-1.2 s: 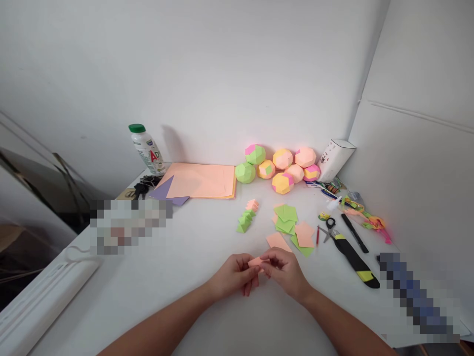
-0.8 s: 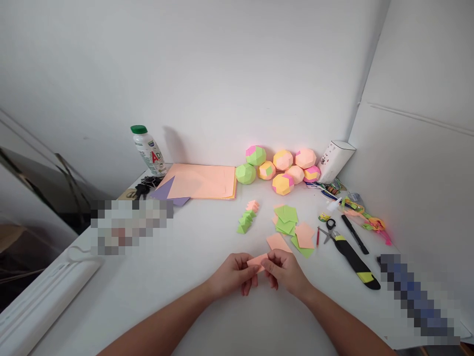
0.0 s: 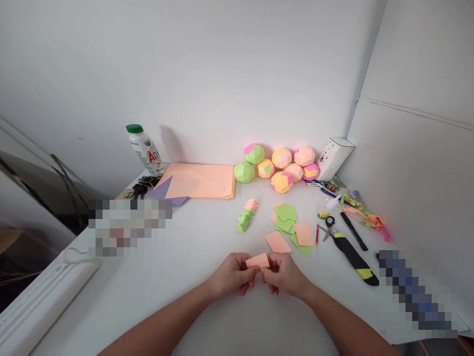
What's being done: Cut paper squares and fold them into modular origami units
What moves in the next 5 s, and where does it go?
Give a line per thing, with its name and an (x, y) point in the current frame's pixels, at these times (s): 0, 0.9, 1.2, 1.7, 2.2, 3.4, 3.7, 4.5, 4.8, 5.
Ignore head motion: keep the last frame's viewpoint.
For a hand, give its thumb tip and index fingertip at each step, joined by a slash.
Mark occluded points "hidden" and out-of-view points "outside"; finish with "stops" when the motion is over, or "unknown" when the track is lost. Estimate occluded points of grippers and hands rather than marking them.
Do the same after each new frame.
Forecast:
left hand: (260, 269)/(253, 279) (260, 266)/(251, 270) (259, 258)/(256, 259) (258, 260)/(261, 269) (261, 264)/(262, 271) (261, 265)/(255, 272) (256, 255)/(249, 264) (260, 261)/(255, 269) (254, 252)/(252, 260) (260, 262)/(257, 267)
right hand: (261, 273)/(262, 273) (266, 256)/(275, 267) (264, 262)/(263, 264) (263, 265)/(262, 269) (262, 263)/(264, 266) (260, 269)/(262, 274) (274, 255)/(275, 260) (265, 259)/(269, 264) (265, 256)/(274, 266) (263, 261)/(269, 271)

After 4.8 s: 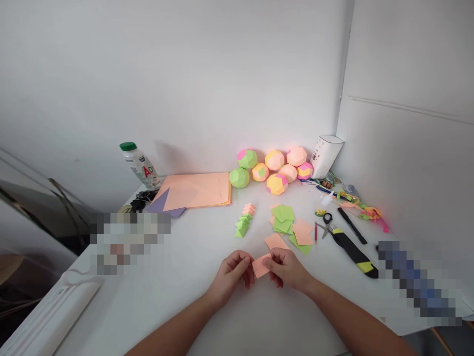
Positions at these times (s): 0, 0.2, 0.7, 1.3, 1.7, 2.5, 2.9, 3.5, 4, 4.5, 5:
small peach paper square: (262, 265) (261, 270) (260, 274) (259, 271) (259, 269) (261, 273) (260, 274) (260, 268) (260, 269) (260, 272) (262, 275)
left hand: (252, 256)/(251, 264) (259, 265)/(257, 270) (256, 265)/(253, 267) (257, 273)/(263, 257) (259, 270)/(265, 264) (260, 271)/(264, 281) (262, 273)/(261, 286) (252, 262)/(251, 260) (259, 269)/(261, 267) (260, 267)/(256, 272) (257, 264)/(253, 274)
right hand: (263, 258)/(273, 268) (261, 264)/(269, 273) (261, 269)/(270, 271) (263, 266)/(268, 271) (264, 265)/(267, 265) (262, 268)/(267, 269) (260, 272)/(262, 274) (264, 264)/(265, 268) (262, 262)/(265, 268) (262, 267)/(259, 274) (262, 267)/(263, 276)

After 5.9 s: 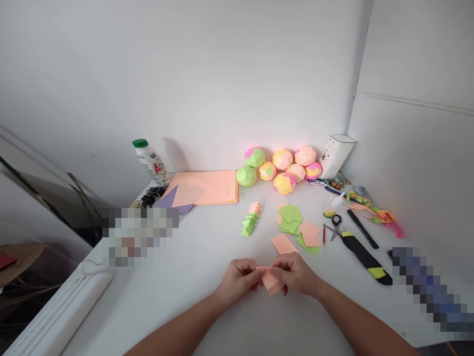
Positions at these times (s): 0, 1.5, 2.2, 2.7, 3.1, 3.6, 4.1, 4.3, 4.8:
small peach paper square: (271, 279) (266, 273) (268, 267) stops
left hand: (266, 268)/(260, 281) (263, 265)/(258, 271) (263, 262)/(259, 255) (264, 264)/(260, 254) (262, 263)/(257, 264) (262, 269)/(268, 255) (265, 269)/(269, 266) (267, 271)/(271, 266) (267, 270)/(269, 278)
right hand: (270, 269)/(271, 278) (268, 266)/(271, 273) (273, 257)/(270, 258) (272, 261)/(270, 261) (269, 267)/(266, 254) (268, 268)/(274, 276) (270, 266)/(276, 271) (269, 268)/(277, 274) (271, 267)/(277, 266)

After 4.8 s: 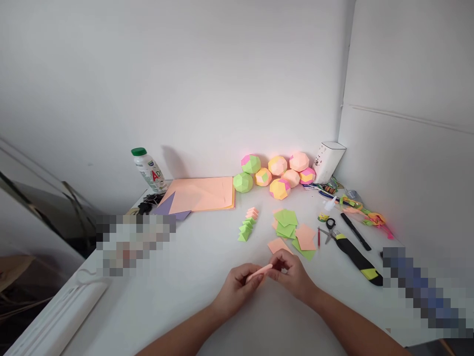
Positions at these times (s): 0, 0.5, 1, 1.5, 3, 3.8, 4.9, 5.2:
small peach paper square: (261, 272) (261, 273) (261, 273) (260, 272) (261, 280) (265, 285) (263, 274) (260, 268)
left hand: (263, 273)/(265, 281) (263, 275)/(269, 277) (263, 276)/(271, 276) (262, 274)/(268, 282) (261, 271)/(259, 280) (263, 279)/(265, 290) (258, 269)/(258, 257) (259, 266)/(258, 255)
right hand: (267, 270)/(273, 269) (266, 271)/(268, 272) (266, 272)/(271, 273) (270, 266)/(267, 267) (264, 274)/(264, 278) (266, 280)/(266, 281) (266, 271)/(262, 263) (265, 273)/(270, 275)

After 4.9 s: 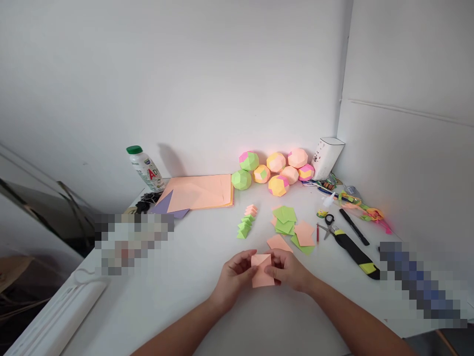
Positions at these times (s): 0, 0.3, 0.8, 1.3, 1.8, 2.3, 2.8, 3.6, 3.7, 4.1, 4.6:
small peach paper square: (262, 270) (260, 264) (259, 265) (263, 278) (261, 270) (263, 272) (263, 274) (262, 276) (263, 277) (263, 278) (264, 281)
left hand: (257, 265)/(257, 254) (258, 263)/(257, 251) (259, 264)/(259, 265) (262, 277)/(270, 270) (259, 270)/(261, 255) (262, 269)/(266, 274) (263, 271)/(265, 278) (263, 271)/(264, 282) (263, 272)/(265, 281) (262, 270)/(262, 280) (263, 270)/(262, 285)
right hand: (265, 268)/(261, 260) (264, 269)/(270, 271) (264, 267)/(270, 269) (263, 271)/(273, 273) (266, 268)/(270, 271) (266, 264)/(273, 264) (267, 264)/(269, 265) (270, 259)/(271, 270) (270, 262)/(269, 265) (265, 268)/(262, 272) (267, 268)/(266, 276)

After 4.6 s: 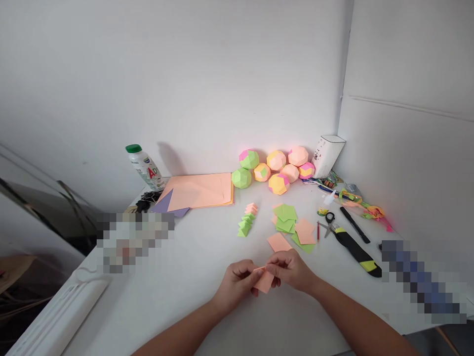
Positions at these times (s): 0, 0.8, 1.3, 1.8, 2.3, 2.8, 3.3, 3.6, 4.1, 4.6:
small peach paper square: (264, 279) (264, 275) (263, 280) (260, 269) (263, 275) (263, 271) (262, 269) (261, 268) (264, 271) (265, 272)
left hand: (263, 269)/(263, 283) (254, 266)/(250, 276) (260, 276)/(258, 282) (254, 262)/(255, 269) (263, 272)/(263, 265) (259, 269)/(266, 258) (262, 271)/(269, 258) (262, 270)/(270, 267) (261, 267)/(269, 260) (262, 268)/(268, 279)
right hand: (267, 266)/(266, 274) (268, 266)/(271, 276) (268, 277)/(267, 281) (265, 267)/(271, 268) (265, 262)/(271, 270) (263, 272)/(274, 275) (266, 270)/(277, 272) (266, 266)/(275, 267) (266, 264)/(264, 265) (266, 266)/(266, 266)

